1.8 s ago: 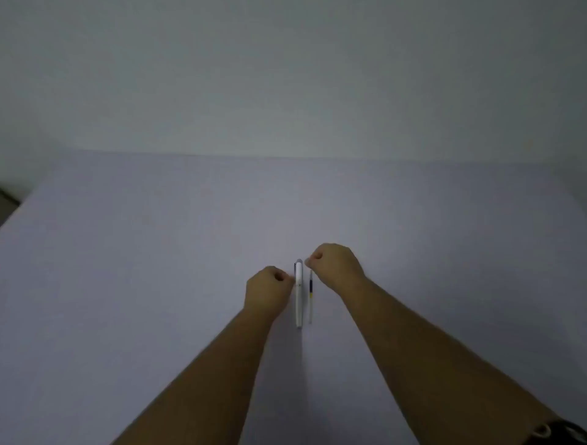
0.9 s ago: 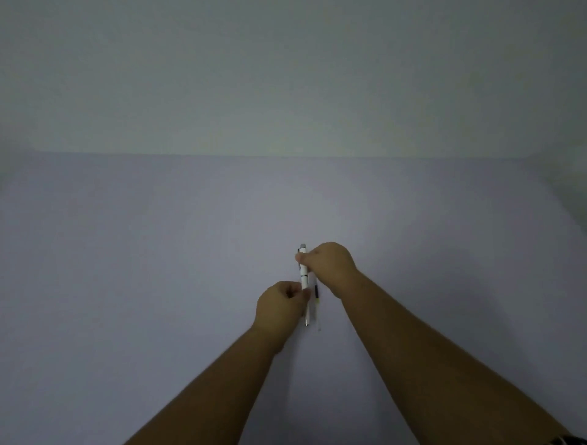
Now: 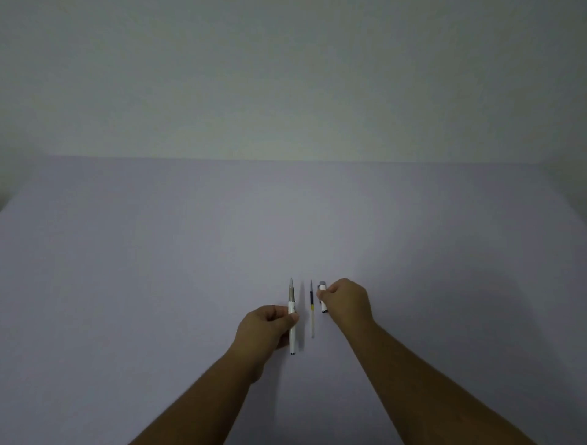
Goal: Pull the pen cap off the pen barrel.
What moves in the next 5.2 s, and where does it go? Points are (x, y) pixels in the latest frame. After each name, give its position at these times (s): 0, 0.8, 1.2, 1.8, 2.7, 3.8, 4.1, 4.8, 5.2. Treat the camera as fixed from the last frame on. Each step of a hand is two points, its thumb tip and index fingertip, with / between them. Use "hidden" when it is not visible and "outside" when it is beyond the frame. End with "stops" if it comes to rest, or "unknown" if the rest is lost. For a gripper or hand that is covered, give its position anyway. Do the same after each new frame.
white pen barrel: (292, 328) (299, 325) (304, 324) (304, 325) (303, 327) (306, 322) (307, 322) (308, 319) (297, 311)
silver pen tip section: (292, 290) (304, 291) (312, 293) (316, 298) (315, 301) (324, 298) (323, 294) (368, 230) (341, 302)
white ink cartridge: hidden hidden hidden hidden hidden hidden hidden (318, 291) (300, 279)
left hand: (295, 312)/(297, 315) (300, 304)/(309, 313) (307, 312)/(315, 315) (306, 314)/(317, 316) (302, 315)/(315, 317) (306, 309)/(320, 312) (308, 308)/(321, 312) (308, 308)/(321, 308) (297, 302)/(307, 301)
right hand: (320, 285)/(325, 304) (292, 283)/(301, 292) (298, 282)/(300, 286) (301, 279)/(299, 281) (305, 278)/(299, 266) (302, 271)/(301, 263) (302, 270)/(302, 262) (346, 219)/(349, 211) (334, 300)/(339, 306)

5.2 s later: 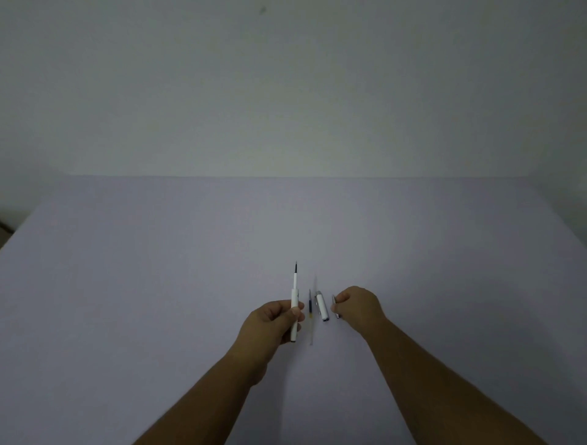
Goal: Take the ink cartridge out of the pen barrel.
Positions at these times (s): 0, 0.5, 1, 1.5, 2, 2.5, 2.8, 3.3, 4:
white pen barrel: (294, 316) (298, 314) (303, 314) (302, 319) (295, 315) (286, 307) (285, 313) (290, 317) (308, 316)
white ink cartridge: (295, 283) (299, 277) (305, 286) (343, 270) (328, 305) (335, 324) stops
clear cartridge with dark ink: (311, 316) (311, 316) (311, 316) (311, 316) (311, 316) (311, 316) (307, 313) (318, 281) (321, 288)
left hand: (295, 308)/(304, 306) (300, 305)/(307, 302) (306, 304)/(315, 305) (306, 311)/(314, 312) (297, 307)/(304, 304) (290, 301)/(295, 300) (288, 307)/(294, 305) (294, 310)/(299, 307) (313, 310)/(319, 306)
right hand: (332, 308)/(337, 313) (330, 303)/(334, 310) (306, 274)/(303, 277) (341, 250)/(343, 254) (326, 290)/(329, 296) (309, 310)/(317, 309) (319, 324)/(319, 320) (312, 289)/(311, 297) (319, 292)/(312, 291)

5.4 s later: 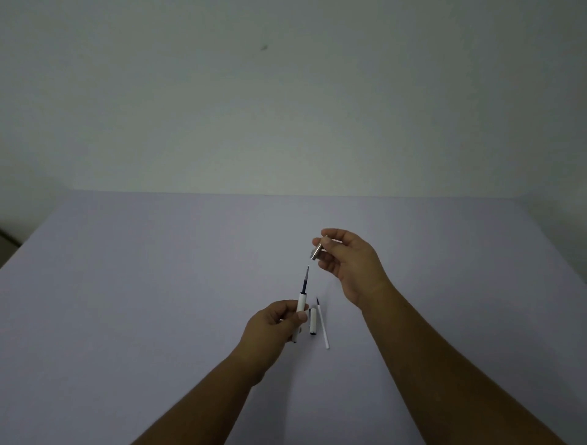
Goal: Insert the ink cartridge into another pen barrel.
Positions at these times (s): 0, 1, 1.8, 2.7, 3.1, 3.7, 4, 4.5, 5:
white pen barrel: (299, 317) (304, 335) (306, 331) (307, 327) (304, 325) (308, 320) (311, 317) stops
silver pen tip section: (318, 250) (324, 272) (319, 299) (315, 293) (313, 293) (321, 286) (324, 282) stops
clear cartridge with dark ink: (305, 287) (314, 324) hidden hidden hidden hidden hidden hidden hidden
left hand: (304, 309)/(309, 304) (309, 325)/(316, 320) (311, 320)/(319, 316) (316, 319)/(318, 316) (316, 320)/(311, 321) (319, 315)/(315, 316) (322, 313)/(318, 314) stops
right hand: (322, 240)/(321, 233) (322, 255)/(324, 248) (307, 283)/(308, 283) (306, 274)/(303, 282) (306, 278)/(305, 283) (309, 273)/(313, 277) (313, 272)/(314, 274) (315, 280)/(308, 275) (314, 276)/(308, 271)

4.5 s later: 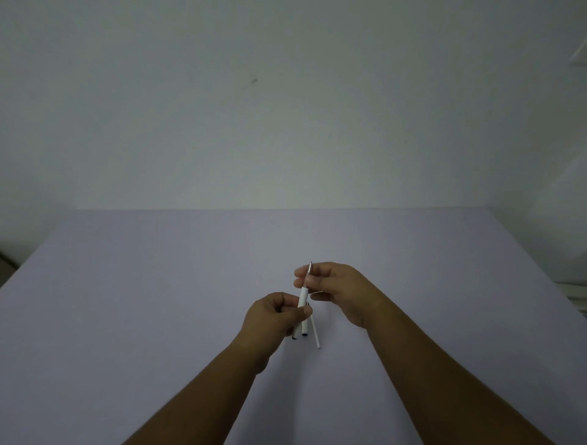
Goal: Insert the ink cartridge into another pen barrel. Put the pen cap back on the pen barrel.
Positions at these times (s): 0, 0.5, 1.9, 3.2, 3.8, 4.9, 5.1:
white pen barrel: (300, 313) (303, 312) (276, 323) (294, 313) (295, 330) (296, 338) (295, 338)
white pen cap: (305, 327) (305, 327) (298, 300) (302, 281) (293, 300) (295, 309) (295, 309)
silver pen tip section: (308, 274) (311, 274) (278, 290) hidden hidden hidden hidden
white ink cartridge: (314, 327) (314, 327) (314, 327) (314, 327) (337, 316) (313, 327) (312, 327)
left hand: (310, 307)/(306, 308) (312, 306)/(310, 309) (280, 315)/(281, 317) (297, 307)/(297, 309) (297, 321)/(296, 320) (300, 330)/(292, 327) (301, 329)/(291, 329)
right hand: (303, 277)/(297, 273) (302, 273)/(296, 270) (295, 292)/(298, 293) (293, 282)/(296, 286) (336, 317)/(343, 321) (310, 325)/(314, 329) (309, 325)/(314, 329)

